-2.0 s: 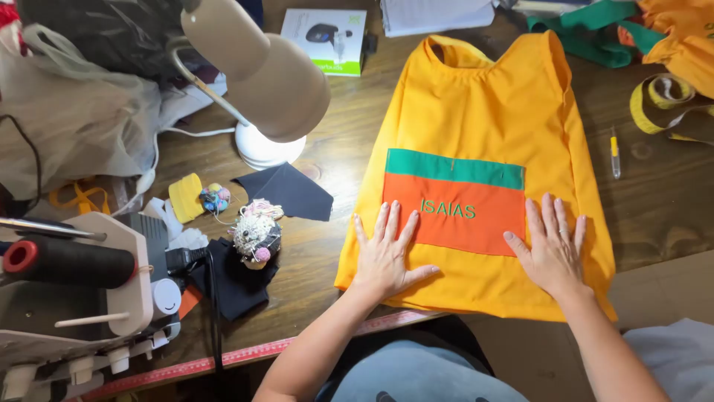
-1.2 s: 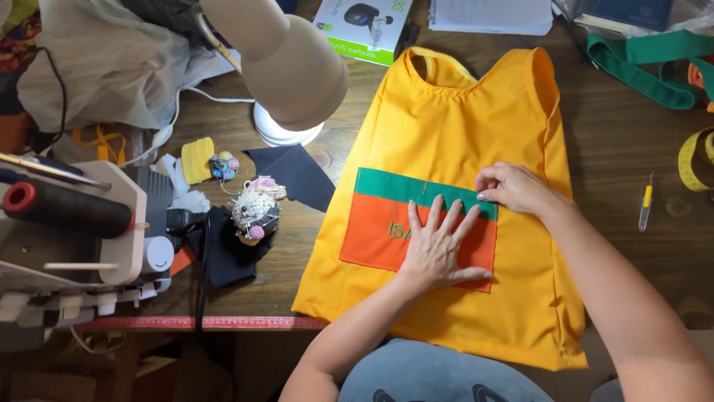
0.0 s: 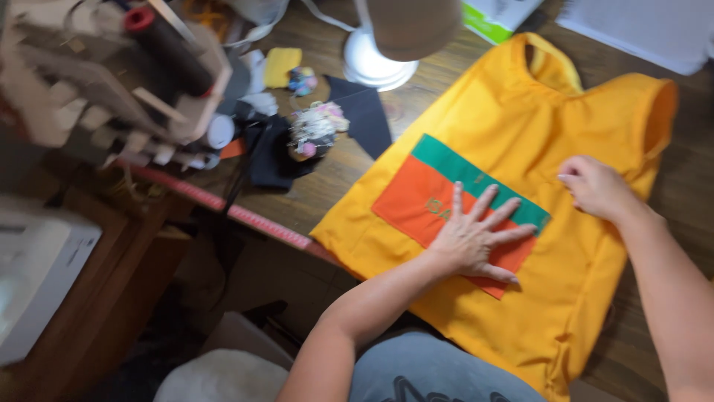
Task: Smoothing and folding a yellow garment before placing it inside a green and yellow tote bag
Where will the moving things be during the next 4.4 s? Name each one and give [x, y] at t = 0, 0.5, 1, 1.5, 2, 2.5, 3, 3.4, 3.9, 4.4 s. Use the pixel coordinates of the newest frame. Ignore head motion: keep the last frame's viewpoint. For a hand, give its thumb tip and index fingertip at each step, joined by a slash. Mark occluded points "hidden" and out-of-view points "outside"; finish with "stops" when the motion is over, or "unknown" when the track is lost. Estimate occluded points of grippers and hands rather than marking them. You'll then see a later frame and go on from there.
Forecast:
left hand: [515, 286]/[535, 227] [454, 264]/[464, 253] [427, 259]/[457, 240] [512, 273]/[538, 212] [517, 276]/[538, 213] [514, 276]/[537, 214] [512, 276]/[538, 215] stops
right hand: [563, 177]/[562, 182] [382, 146]/[375, 141] [339, 139]/[340, 136] [528, 263]/[532, 254] [528, 265]/[536, 244] [520, 261]/[527, 261] [542, 255]/[545, 252] [550, 258]/[548, 251] [528, 257]/[531, 257] [547, 264]/[534, 241]

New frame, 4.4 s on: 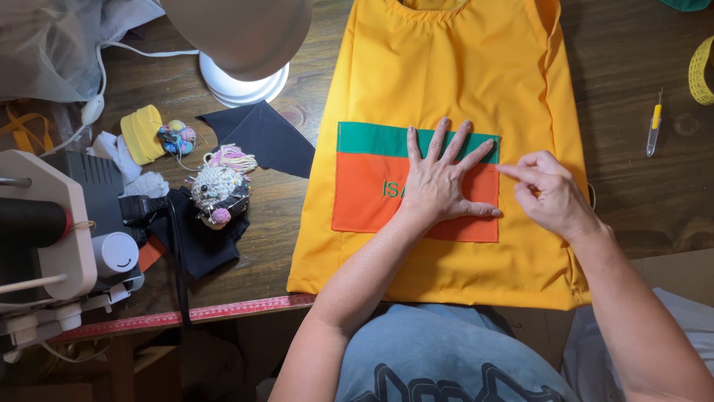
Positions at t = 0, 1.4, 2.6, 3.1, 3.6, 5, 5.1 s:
silver metal scissors: hidden hidden [588, 195] [559, 160] [608, 207] [637, 203] [653, 204]
left hand: [498, 216]/[492, 140] [499, 214]/[491, 142] [493, 185]/[489, 186] [478, 180]/[479, 189] [479, 181]/[477, 188] [391, 186]/[408, 177] [306, 248]/[316, 215]
right hand: [521, 180]/[499, 166] [496, 178]/[503, 181] [598, 206]/[594, 191] [519, 206]/[525, 179] [605, 248]/[610, 250] [613, 238]/[637, 226] [625, 228]/[653, 222]

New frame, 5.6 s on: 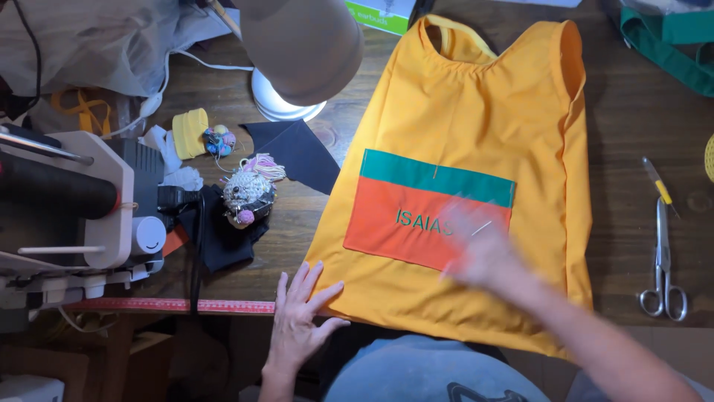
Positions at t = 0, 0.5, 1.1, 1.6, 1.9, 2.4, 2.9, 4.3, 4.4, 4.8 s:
yellow sleeveless garment with orange and green pocket: [463, 186] [462, 192] [466, 193] [463, 198] [471, 198] [495, 211] [478, 227] [491, 221] stops
left hand: [348, 323]/[341, 285] [327, 318]/[322, 300] [343, 270]/[352, 271] [321, 253]/[326, 247] [277, 239]/[286, 209] [309, 309]/[312, 300] [353, 351]/[361, 335] [359, 186]/[361, 187] [383, 156]/[370, 140] [486, 149]/[473, 109]
right hand: [444, 270]/[447, 217] [556, 185]/[596, 162] [519, 288]/[515, 285] [557, 322]/[589, 299] [699, 333]/[696, 321] [701, 357]/[694, 354] [598, 354]/[606, 348] [601, 195]/[623, 174] [590, 153]/[621, 127] [606, 128]/[627, 98]

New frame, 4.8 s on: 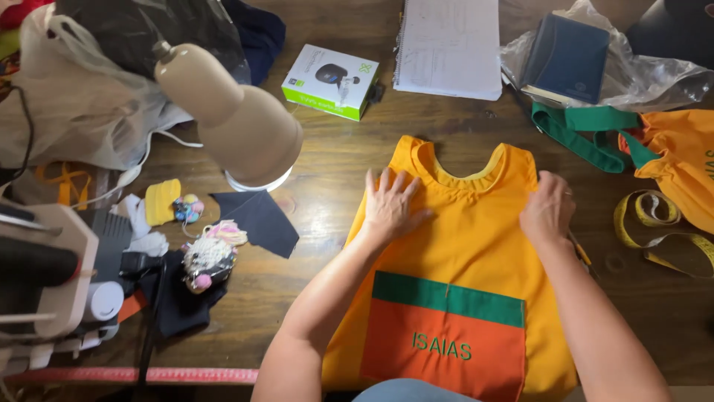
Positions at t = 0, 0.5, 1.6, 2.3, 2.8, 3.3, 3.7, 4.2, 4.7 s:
yellow sleeveless garment with orange and green pocket: [452, 279] [452, 279] outside [408, 290] [407, 269] stops
silver metal scissors: [590, 328] [590, 328] [590, 328] [590, 328] [590, 328] [590, 328] [590, 328] [585, 334] [609, 314]
left hand: [430, 214]/[418, 179] [428, 145]/[438, 112] unknown
right hand: [532, 196]/[544, 171] [494, 156]/[502, 138] outside outside [488, 246]/[525, 222] [510, 213]/[543, 194] [434, 283]/[438, 276] [583, 337]/[597, 304] [454, 301]/[460, 300]

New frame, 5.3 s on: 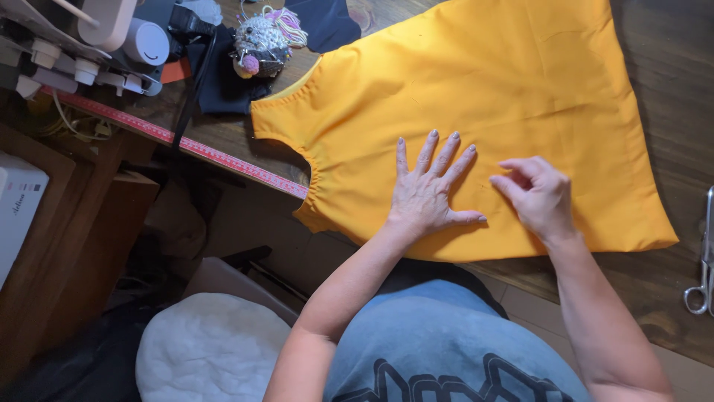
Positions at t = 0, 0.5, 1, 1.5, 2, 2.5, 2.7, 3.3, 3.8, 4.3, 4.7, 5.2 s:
yellow sleeveless garment with orange and green pocket: [480, 128] [480, 128] [480, 128] [480, 128] [480, 128] [480, 128] [485, 134] [525, 159] [518, 146] stops
left hand: [484, 219]/[474, 148] [486, 220]/[474, 148] [481, 217]/[489, 175] [482, 219]/[467, 170] [476, 225]/[463, 157] [460, 212]/[440, 154] [418, 187]/[381, 133] [467, 170]/[457, 97] [488, 130]/[468, 61] [486, 131]/[467, 56] [557, 141]/[574, 76] [564, 135]/[579, 69]
right hand: [492, 177]/[498, 171] [483, 180]/[490, 183] [581, 290]/[598, 306] [499, 189]/[505, 164] [573, 278]/[591, 299] [572, 288]/[567, 294] [644, 281]/[636, 282] [653, 293]/[669, 293] [481, 114]/[501, 103] [558, 174]/[562, 176] [706, 280]/outside [657, 94]/[658, 96]

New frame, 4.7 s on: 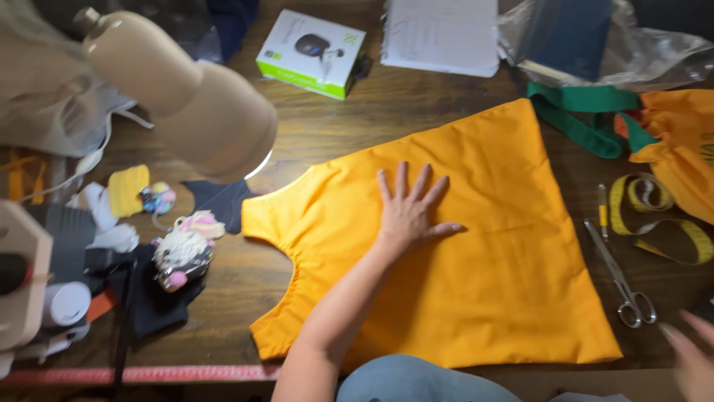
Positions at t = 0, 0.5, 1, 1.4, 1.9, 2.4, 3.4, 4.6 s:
left hand: [460, 234]/[447, 180] [462, 230]/[447, 177] [465, 230]/[446, 174] [508, 230]/[505, 186] [512, 225]/[509, 182] [509, 229]/[509, 185] [508, 224]/[503, 179] [348, 375]/[344, 343]
right hand: [625, 299]/[637, 285] [511, 164]/[513, 165] outside [525, 173]/[522, 165] [557, 159]/[557, 159] [669, 240]/[678, 215] [499, 106]/[498, 99] [529, 350]/[553, 287]

